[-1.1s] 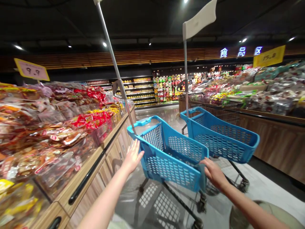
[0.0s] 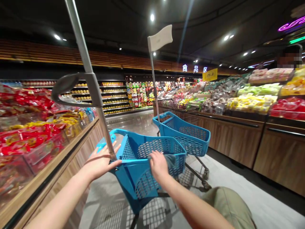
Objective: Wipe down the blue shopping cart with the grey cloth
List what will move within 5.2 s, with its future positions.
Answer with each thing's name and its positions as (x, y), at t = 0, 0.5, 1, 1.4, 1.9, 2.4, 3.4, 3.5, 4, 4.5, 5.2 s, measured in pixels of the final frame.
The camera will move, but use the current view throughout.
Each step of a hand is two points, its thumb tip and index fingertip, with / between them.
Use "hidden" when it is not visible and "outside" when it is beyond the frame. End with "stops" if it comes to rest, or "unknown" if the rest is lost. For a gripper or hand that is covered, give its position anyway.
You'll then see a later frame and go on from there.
blue shopping cart with flag: (145, 164) (143, 169) (147, 168) (144, 170) (145, 169) (144, 166) (141, 166) (142, 168) (142, 168) (144, 170) (140, 171)
grey cloth: (167, 162) (163, 164) (145, 164) (150, 166) (165, 159) (132, 163) (139, 161) (135, 163) (178, 164) (133, 166) (163, 163)
left hand: (121, 161)/(121, 147) (117, 162)/(116, 146) (123, 156)/(120, 143) (116, 155)/(109, 142) (122, 153)/(115, 141) (120, 152)/(113, 141) (114, 153)/(113, 140) (111, 154)/(111, 141) (109, 155)/(109, 140) (110, 155)/(108, 139) (111, 154)/(107, 139)
right hand: (154, 159)/(150, 156) (165, 156)/(163, 152) (137, 159)/(136, 155) (153, 160)/(150, 155) (164, 156)/(161, 153) (133, 175)/(123, 172) (129, 163)/(126, 155) (130, 166)/(128, 158) (179, 159)/(176, 154) (130, 166)/(128, 160) (164, 164)/(160, 156)

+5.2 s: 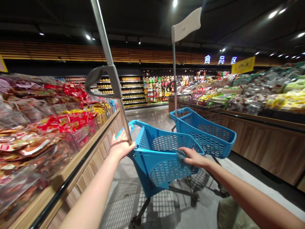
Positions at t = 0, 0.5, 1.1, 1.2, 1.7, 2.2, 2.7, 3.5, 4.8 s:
blue shopping cart with flag: (160, 160) (159, 160) (159, 162) (161, 162) (162, 163) (158, 162) (148, 159) (146, 168) (151, 173)
grey cloth: (183, 157) (160, 155) (195, 164) (191, 161) (147, 155) (196, 170) (164, 200) (164, 169) (169, 149)
left hand: (134, 141)/(131, 127) (131, 141)/(130, 128) (130, 142)/(128, 129) (132, 141)/(129, 129) (130, 143)/(126, 128) (126, 141)/(123, 126) (139, 147)/(131, 136) (130, 157)/(122, 147) (135, 158)/(134, 144)
right hand: (184, 158)/(179, 150) (144, 153)/(146, 149) (192, 153)/(191, 154) (183, 153)/(183, 154) (145, 156)/(145, 150) (194, 164)/(190, 158) (163, 203)/(159, 188) (166, 162)/(160, 162) (169, 142)/(171, 145)

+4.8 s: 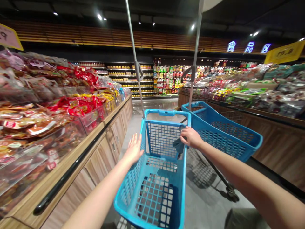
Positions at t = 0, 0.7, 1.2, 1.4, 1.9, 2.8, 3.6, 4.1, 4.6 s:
blue shopping cart with flag: (157, 169) (162, 165) (164, 160) (168, 164) (175, 162) (173, 161) stops
grey cloth: (179, 145) (187, 147) (165, 167) (182, 156) (207, 138) (204, 139) (217, 130) (179, 157) (203, 141)
left hand: (141, 151)/(140, 136) (174, 197)/(165, 169) (140, 161)/(134, 151) (141, 160)/(135, 149) (151, 158)/(145, 147) (147, 157)/(142, 148) (143, 159)/(140, 148) (149, 160)/(146, 148) (145, 166)/(145, 152)
right hand: (179, 138)/(182, 141) (187, 137)/(189, 142) (166, 167)/(166, 160) (186, 157)/(184, 154) (200, 148)/(198, 147) (204, 139)/(201, 137) (227, 135)/(221, 127) (183, 163)/(178, 156) (205, 142)/(201, 138)

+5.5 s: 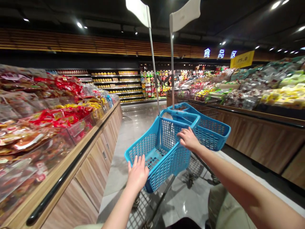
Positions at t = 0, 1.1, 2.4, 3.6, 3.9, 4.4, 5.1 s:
blue shopping cart with flag: (162, 151) (162, 154) (165, 155) (154, 156) (153, 153) stops
grey cloth: (183, 138) (184, 134) (180, 144) (177, 166) (172, 175) (183, 163) (181, 169)
left hand: (145, 167)/(144, 156) (141, 172)/(140, 160) (144, 163)/(143, 149) (142, 153)/(142, 146) (148, 153)/(145, 146) (152, 157)/(151, 148) (165, 159)/(160, 155)
right hand: (181, 138)/(179, 136) (184, 133)/(183, 133) (181, 139)/(179, 140) (179, 164)/(176, 165) (165, 178)/(161, 176) (185, 161)/(181, 158) (183, 172)/(179, 168)

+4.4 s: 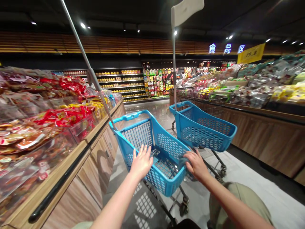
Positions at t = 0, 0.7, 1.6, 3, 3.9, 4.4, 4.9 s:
grey cloth: (183, 163) (182, 170) (178, 157) (184, 150) (185, 148) (180, 148) (149, 146)
left hand: (152, 157)/(151, 147) (164, 160)/(160, 155) (146, 148)/(146, 142) (147, 153)/(139, 142) (140, 158)/(140, 144) (119, 159)/(115, 142) (114, 147)/(112, 134)
right hand: (186, 162)/(182, 158) (184, 173)/(180, 169) (157, 154)/(155, 147) (182, 146)/(181, 146) (187, 148)/(186, 146) (178, 147)/(178, 146) (148, 149)/(149, 147)

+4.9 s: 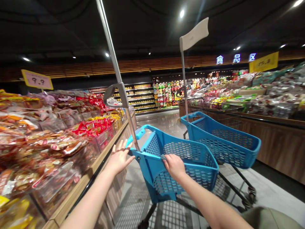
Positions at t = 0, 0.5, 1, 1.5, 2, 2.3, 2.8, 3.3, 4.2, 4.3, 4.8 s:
blue shopping cart with flag: (172, 167) (186, 165) (190, 168) (190, 161) (184, 160) (178, 157) (178, 156) (178, 157) (174, 156) (173, 155) (171, 159)
grey cloth: (164, 158) (179, 156) (197, 162) (181, 160) (182, 153) (185, 151) (181, 163) (170, 148) (163, 152) (163, 152) (204, 176)
left hand: (134, 157)/(132, 144) (151, 169)/(149, 149) (154, 169)/(151, 150) (160, 156)/(159, 138) (171, 164)/(169, 148) (167, 156)/(166, 143) (163, 153)/(165, 147) (158, 149)/(159, 138) (150, 144)/(149, 136) stops
right hand: (164, 160)/(164, 158) (180, 157)/(177, 155) (197, 163)/(194, 158) (185, 162)/(181, 153) (183, 147)/(180, 150) (190, 144)/(184, 145) (172, 177)/(174, 165) (165, 158)/(161, 153) (155, 167)/(149, 154) (160, 168)/(152, 157) (202, 165)/(192, 163)

